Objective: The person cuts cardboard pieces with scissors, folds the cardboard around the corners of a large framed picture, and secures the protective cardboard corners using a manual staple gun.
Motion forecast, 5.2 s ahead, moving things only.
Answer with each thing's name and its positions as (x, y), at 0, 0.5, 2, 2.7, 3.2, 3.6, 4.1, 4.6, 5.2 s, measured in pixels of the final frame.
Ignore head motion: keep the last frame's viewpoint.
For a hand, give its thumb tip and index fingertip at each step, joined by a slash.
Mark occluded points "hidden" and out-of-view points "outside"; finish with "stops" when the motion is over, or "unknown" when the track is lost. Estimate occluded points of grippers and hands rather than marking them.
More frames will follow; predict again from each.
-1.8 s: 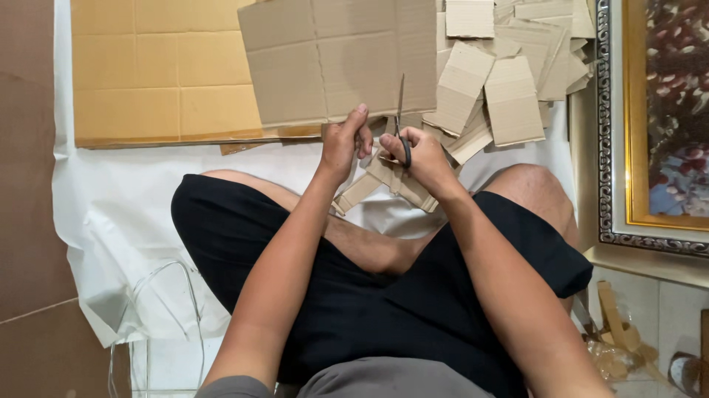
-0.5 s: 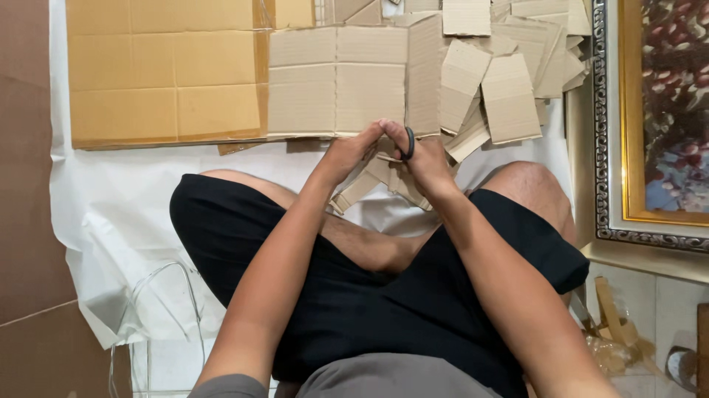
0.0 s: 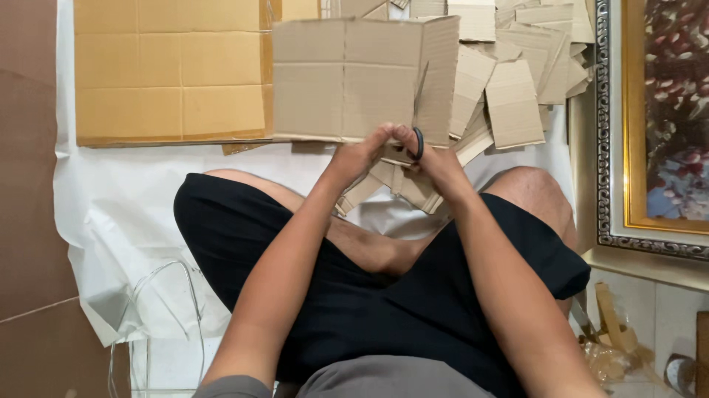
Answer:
black-handled scissors: (418, 124) (404, 134) (425, 114) (477, 98) (611, 146) outside (421, 112) (414, 139) (380, 147)
creased beige cardboard sheet: (343, 81) (295, 62) (351, 95) (327, 98) (451, 92) (648, 226) (330, 72) (343, 53) (361, 72)
narrow beige cardboard strip: hidden hidden (446, 88) (470, 76) (587, 125) hidden hidden hidden (592, 314)
left hand: (402, 137)/(398, 133) (354, 93)/(340, 92) (406, 143)/(387, 164) (374, 116)/(370, 144) (498, 125)/(505, 121) (693, 295)/(667, 318) (398, 118)/(379, 135) (345, 95)/(350, 86) (372, 112)/(364, 110)
right hand: (395, 130)/(402, 143) (399, 134)/(392, 158) (403, 107)/(412, 134) (444, 106)/(498, 90) (566, 146)/(613, 130) outside (387, 122)/(409, 92) (387, 161)/(398, 139) (359, 165)/(371, 167)

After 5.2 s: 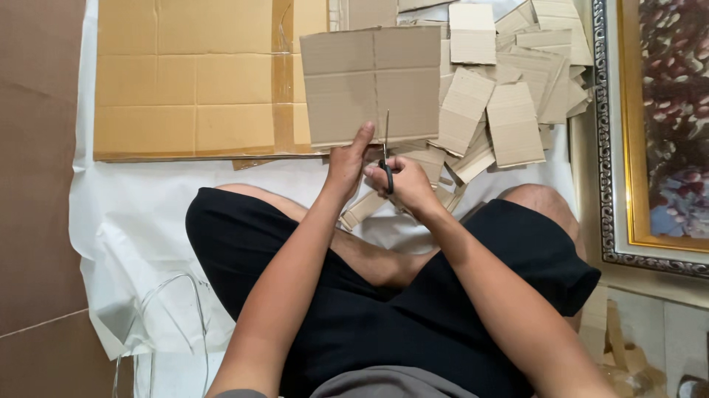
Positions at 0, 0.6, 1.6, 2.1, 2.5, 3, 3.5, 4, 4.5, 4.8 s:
black-handled scissors: (385, 158) (382, 159) (402, 157) (400, 160) (412, 151) (419, 156) (412, 149) (424, 138) (418, 150) (434, 137)
creased beige cardboard sheet: (368, 86) (360, 90) (386, 103) (342, 78) (391, 99) (393, 98) (383, 102) (398, 112) (392, 120) (398, 121)
small beige cardboard rectangle: hidden hidden hidden hidden hidden hidden (433, 98) (454, 106) (446, 113) (464, 114)
left hand: (378, 125)/(369, 123) (378, 122)/(371, 122) (401, 143)/(400, 151) (359, 113)/(359, 125) (398, 136)/(397, 147) (401, 144)/(394, 154) (397, 141)/(411, 154) (414, 152)/(418, 164) (404, 147)/(411, 171) (415, 155)/(416, 183)
right hand: (365, 176)/(376, 178) (363, 170)/(376, 187) (379, 149)/(387, 170) (387, 166)/(383, 188) (399, 154)/(398, 183) (405, 162)/(404, 189) (390, 145)/(398, 169) (402, 139)/(409, 166) (398, 145)/(409, 172) (411, 135)/(423, 167)

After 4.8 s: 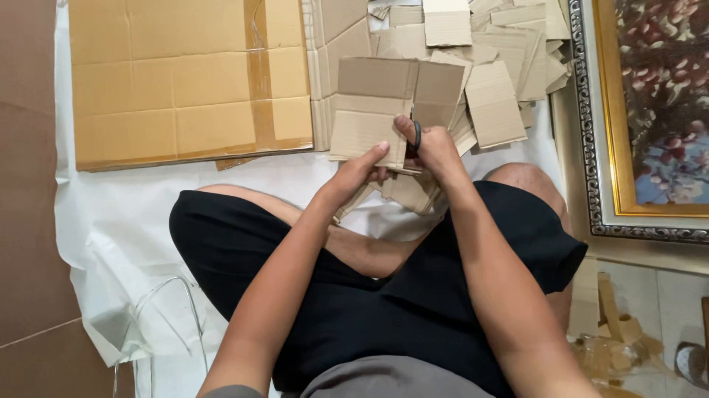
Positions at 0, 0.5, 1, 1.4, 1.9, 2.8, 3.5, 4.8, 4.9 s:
black-handled scissors: (414, 124) (423, 120) (439, 113) (417, 125) (379, 165) (375, 157) (387, 155) (495, 128) (579, 170)
creased beige cardboard sheet: (377, 111) (378, 113) (356, 108) (360, 101) (334, 75) (336, 82) (349, 97) (416, 110) (483, 109)
small beige cardboard rectangle: (438, 97) (443, 89) (418, 129) stops
thin cardboard sliver: hidden hidden hidden hidden hidden hidden (380, 97) (543, 116) (705, 158)
left hand: (396, 143)/(399, 171) (399, 147)/(396, 177) (376, 131)/(386, 155) (371, 131)/(389, 171) (352, 115)/(359, 121) (354, 113)/(353, 114) (372, 126)/(369, 148) (427, 149)/(423, 166) (486, 159)/(474, 182)
right hand: (390, 123)/(406, 155) (405, 109)/(409, 141) (419, 106)/(419, 116) (390, 134)/(413, 109) (354, 178)/(374, 190) (354, 165)/(371, 189) (362, 152)/(377, 181) (474, 130)/(463, 151) (547, 164)/(529, 177)

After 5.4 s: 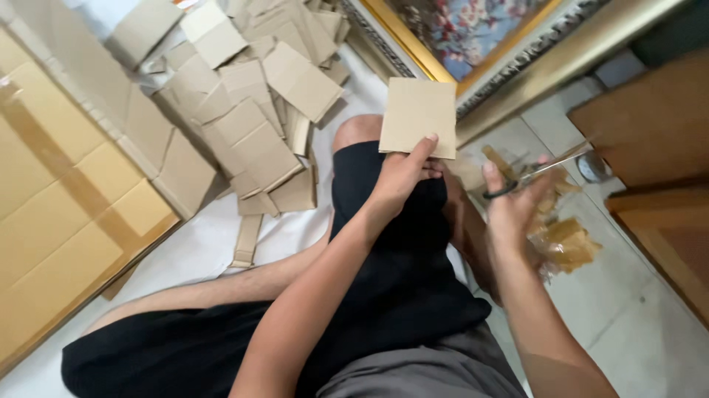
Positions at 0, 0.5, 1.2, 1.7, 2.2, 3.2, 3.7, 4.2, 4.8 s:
black-handled scissors: (528, 176) (511, 203) (576, 216) (376, 112) (243, 136) outside outside outside (200, 152)
creased beige cardboard sheet: (419, 117) (451, 112) (441, 99) (298, 64) (270, 86) stops
large flattened tan cardboard box: (67, 210) (67, 210) (67, 210) (67, 210) (67, 210) outside outside outside outside
thin cardboard sliver: (447, 101) (510, 146) stops
left hand: (439, 138)/(439, 157) (469, 141)/(464, 133) (465, 136)/(456, 120) (337, 90)/(346, 112) (202, 141)/(172, 129) outside unknown
right hand: (488, 167)/(548, 163) (501, 219)/(520, 187) (585, 233)/(595, 221) (345, 119)/(372, 107) (212, 146)/(229, 123) outside unknown

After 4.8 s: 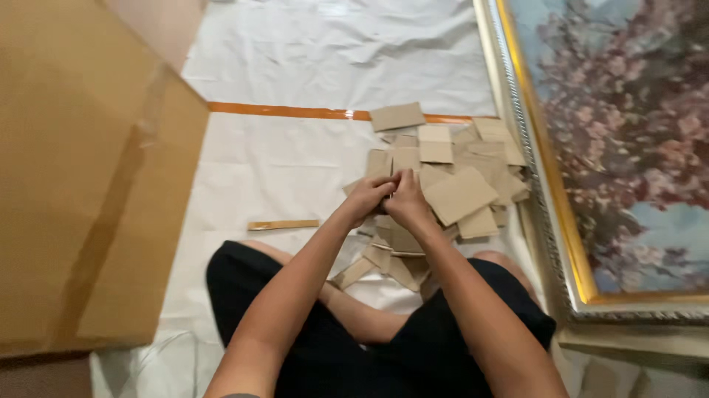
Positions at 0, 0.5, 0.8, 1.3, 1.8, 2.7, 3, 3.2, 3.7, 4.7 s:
black-handled scissors: (388, 199) (408, 187) (381, 208) (384, 201) stops
left hand: (406, 184)/(408, 178) (416, 193)/(418, 188) (416, 184)/(400, 179) (445, 147)/(427, 119) (490, 90)/(497, 72) outside outside outside unknown
right hand: (384, 202)/(396, 182) (444, 205)/(446, 198) (404, 167)/(409, 166) (425, 136)/(434, 134) (520, 96)/(524, 97) (605, 9)/(598, 24) outside outside unknown

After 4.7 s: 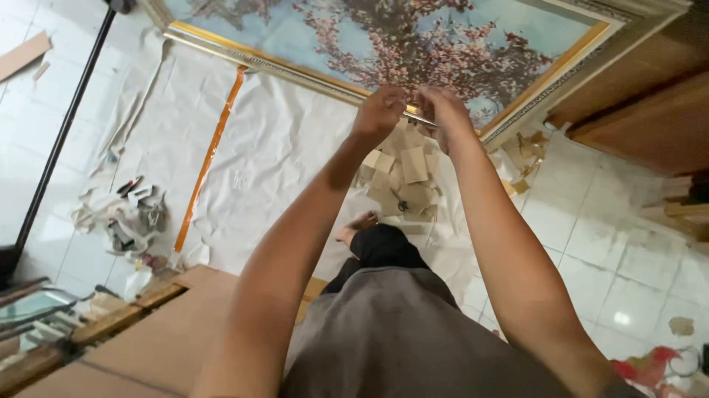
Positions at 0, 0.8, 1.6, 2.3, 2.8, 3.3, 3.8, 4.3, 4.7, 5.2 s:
left hand: (411, 95)/(411, 85) (517, 100)/(521, 98) (544, 87)/(556, 91) (646, 148)/(640, 154) (642, 155)/(637, 156) (701, 229)/(691, 230) outside outside outside (482, 87)/(486, 89)
right hand: (419, 86)/(417, 87) (507, 110)/(499, 114) (553, 102)/(545, 105) (650, 176)/(639, 177) (675, 187)/(649, 185) (704, 258)/(680, 255) outside/(708, 250) outside outside (556, 140)/(549, 142)

